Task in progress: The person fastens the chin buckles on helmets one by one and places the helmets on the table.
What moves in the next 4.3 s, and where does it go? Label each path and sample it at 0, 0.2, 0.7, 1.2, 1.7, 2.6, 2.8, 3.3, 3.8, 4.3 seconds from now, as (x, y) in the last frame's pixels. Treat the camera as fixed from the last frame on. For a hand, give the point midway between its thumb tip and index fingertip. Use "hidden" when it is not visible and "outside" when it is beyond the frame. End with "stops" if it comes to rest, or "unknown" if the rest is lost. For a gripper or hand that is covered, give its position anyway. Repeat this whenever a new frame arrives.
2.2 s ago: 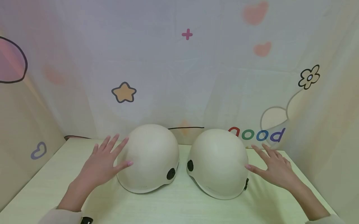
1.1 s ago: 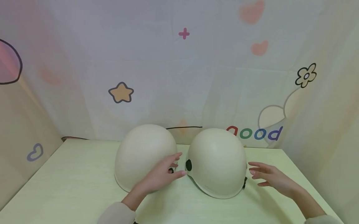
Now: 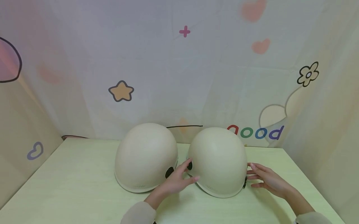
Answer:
left hand: (196, 163) (196, 161) (198, 159) (197, 160) (197, 162) (194, 159) (193, 158) (192, 158) (190, 153) (191, 150)
right hand: (246, 161) (245, 161) (244, 161) (245, 159) (243, 160) (243, 158) (243, 157) (242, 156) (241, 153) (244, 148)

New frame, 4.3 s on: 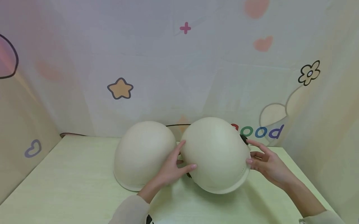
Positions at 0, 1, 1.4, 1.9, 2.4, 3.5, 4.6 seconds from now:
left hand: (191, 149) (195, 148) (201, 145) (205, 147) (204, 152) (197, 148) (193, 141)
right hand: (244, 147) (239, 144) (237, 141) (231, 140) (227, 144) (221, 156) (224, 173)

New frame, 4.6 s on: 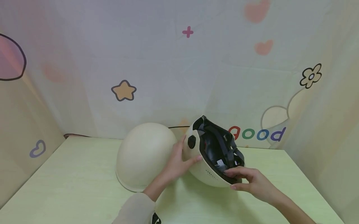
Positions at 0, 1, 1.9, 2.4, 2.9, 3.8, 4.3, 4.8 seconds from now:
cream helmet with black lining: (213, 153) (218, 156) (222, 161) (224, 161) (226, 163) (227, 164) (224, 162) (220, 160)
left hand: (195, 143) (190, 148) (192, 151) (194, 151) (195, 151) (196, 152) (193, 152) (192, 154)
right hand: (226, 175) (246, 158) (247, 153) (220, 171) (216, 177) (216, 182) (223, 175) (238, 162)

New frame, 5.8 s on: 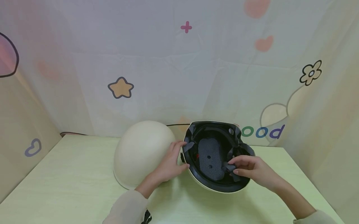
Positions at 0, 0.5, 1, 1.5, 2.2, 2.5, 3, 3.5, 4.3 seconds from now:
left hand: (189, 151) (196, 148) (198, 146) (195, 150) (193, 153) (195, 152) (194, 147) (194, 142) (202, 145)
right hand: (229, 164) (232, 166) (229, 169) (229, 172) (229, 173) (228, 175) (230, 170) (232, 164) (238, 154)

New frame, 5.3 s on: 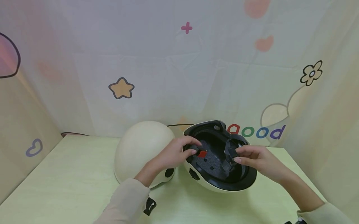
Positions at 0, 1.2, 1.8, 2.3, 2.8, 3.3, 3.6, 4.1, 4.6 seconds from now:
left hand: (199, 147) (205, 145) (207, 146) (207, 145) (210, 148) (210, 148) (210, 148) (210, 148) (211, 152)
right hand: (232, 154) (220, 150) (221, 149) (221, 149) (222, 149) (222, 147) (223, 146) (222, 149) (224, 151)

